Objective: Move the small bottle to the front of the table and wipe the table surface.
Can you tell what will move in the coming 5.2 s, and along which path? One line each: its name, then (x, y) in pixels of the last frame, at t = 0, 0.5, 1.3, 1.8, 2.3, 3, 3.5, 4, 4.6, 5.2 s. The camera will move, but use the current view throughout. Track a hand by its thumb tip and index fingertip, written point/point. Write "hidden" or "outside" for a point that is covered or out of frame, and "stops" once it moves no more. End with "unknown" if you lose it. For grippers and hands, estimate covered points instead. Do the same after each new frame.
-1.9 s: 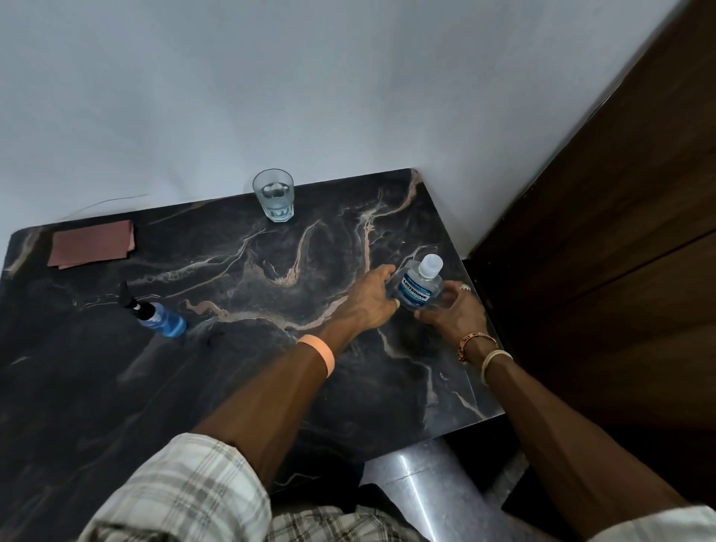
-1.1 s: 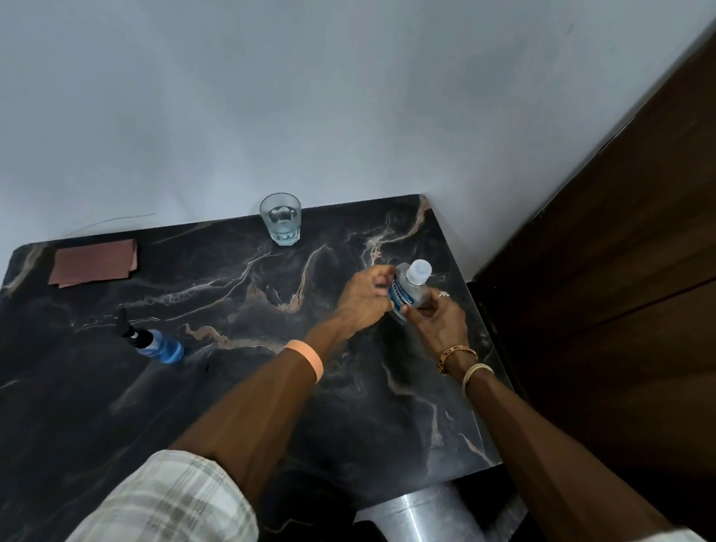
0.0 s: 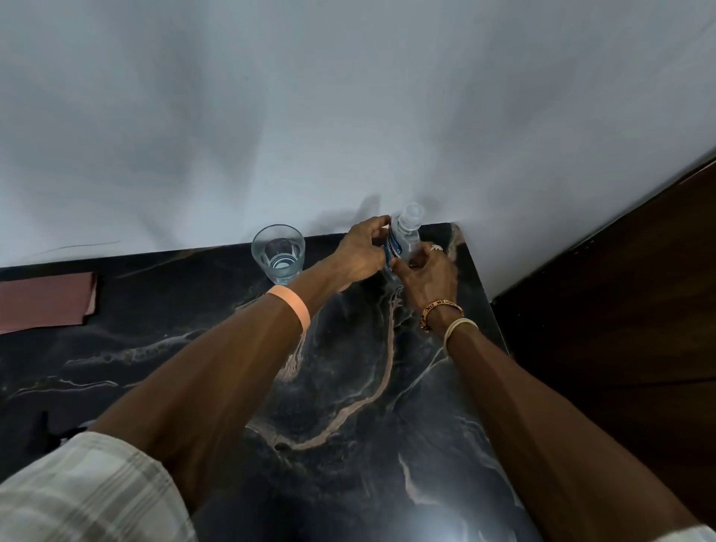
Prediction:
small blue pump bottle: (92, 439) (92, 439) (92, 439) (92, 439) (92, 439) (94, 445) (85, 450) (92, 389) (118, 306) (137, 280)
left hand: (396, 267)/(395, 223) (388, 269)/(390, 226) (378, 311)/(376, 271) (336, 416)/(327, 371) (184, 489)/(170, 458) (124, 481)/(69, 449) (112, 463)/(67, 451) (111, 406)/(84, 377) (126, 328)/(110, 278) (130, 307)/(110, 284)
right hand: (393, 259)/(406, 251) (393, 259)/(405, 254) (411, 307)/(442, 275) (372, 388)/(394, 341) (250, 448)/(265, 391) (123, 453)/(97, 401) (80, 468)/(70, 452) (105, 414)/(97, 383) (111, 334)/(112, 292) (124, 305)/(143, 269)

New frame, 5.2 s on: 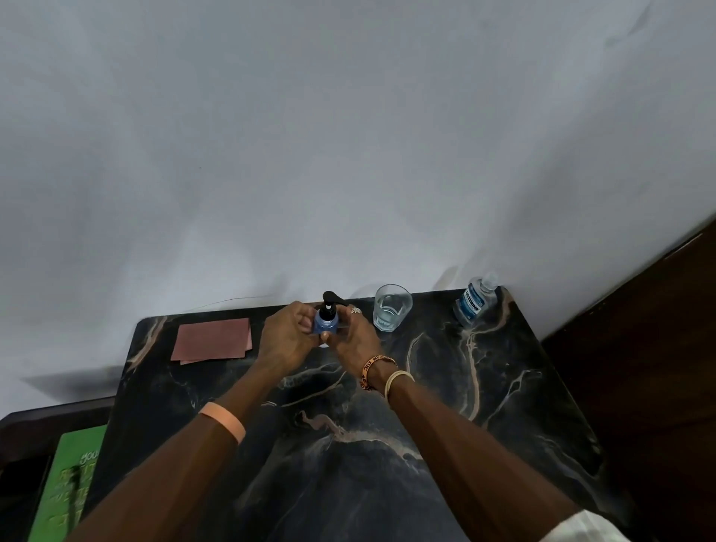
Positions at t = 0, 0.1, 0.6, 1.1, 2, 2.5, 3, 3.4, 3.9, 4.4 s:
small blue pump bottle: (327, 318) (326, 317) (323, 314) (318, 312) (316, 307) (316, 307) (312, 312) (314, 313) stops
left hand: (328, 336)/(314, 321) (327, 334)/(315, 317) (303, 331)/(312, 310) (309, 336)/(311, 304) (299, 337)/(305, 306) (301, 336)/(304, 306) (296, 340)/(305, 312) (298, 341)/(301, 310) (239, 348)/(241, 329) (218, 375)/(218, 357)
right hand: (321, 335)/(328, 312) (320, 332)/(327, 310) (317, 327)/(325, 305) (314, 325)/(325, 308) (309, 319)/(323, 305) (307, 317)/(324, 305) (303, 324)/(318, 312) (302, 326)/(319, 313) (311, 371)/(324, 366) (265, 376)/(270, 360)

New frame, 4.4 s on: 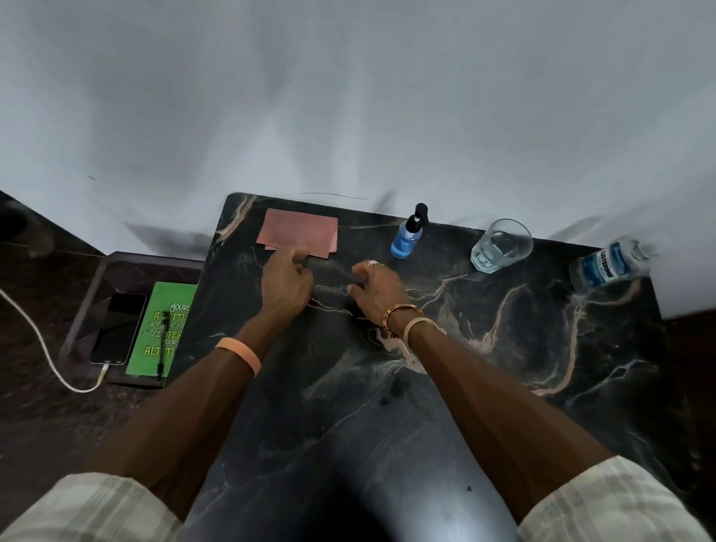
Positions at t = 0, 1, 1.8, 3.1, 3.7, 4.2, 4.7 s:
folded pink cloth: (298, 231) (310, 230) (472, 347) (547, 424) (470, 411) (466, 329) (421, 387)
left hand: (303, 271)/(304, 253) (299, 240)/(289, 235) (485, 381)/(483, 361) (490, 443)/(492, 387) (443, 455)/(425, 408) (421, 411)/(400, 369) (378, 422)/(361, 382)
right hand: (349, 285)/(355, 270) (306, 266)/(305, 239) (476, 378)/(478, 337) (528, 432)/(523, 400) (459, 424)/(442, 395) (461, 336)/(442, 309) (404, 398)/(399, 360)

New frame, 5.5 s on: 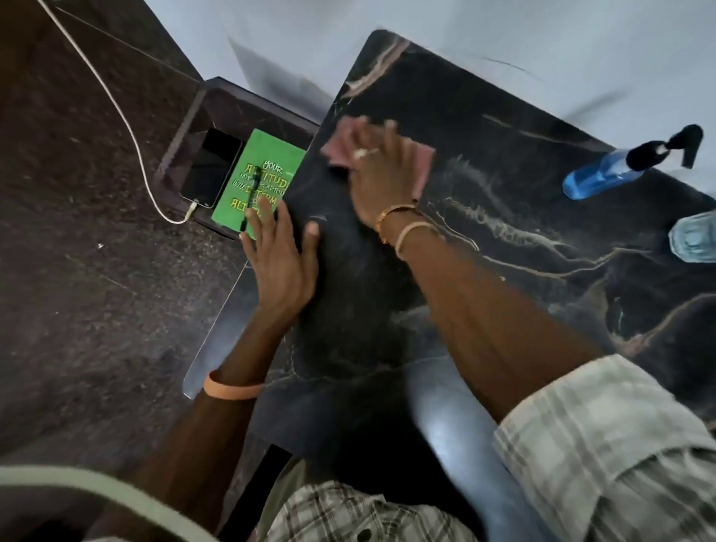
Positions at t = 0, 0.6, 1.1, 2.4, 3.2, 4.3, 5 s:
folded pink cloth: (378, 155) (697, 427) outside (481, 394) (459, 365) (541, 480) outside
left hand: (311, 225)/(280, 203) (485, 380)/(462, 332) (579, 429)/(552, 373) (440, 431)/(446, 386) (418, 399)/(417, 348) (499, 500)/(500, 458) outside
right hand: (363, 173)/(347, 125) (659, 422)/(665, 392) outside/(711, 358) (460, 426)/(442, 392) (431, 392)/(427, 345) (507, 504)/(508, 460) outside

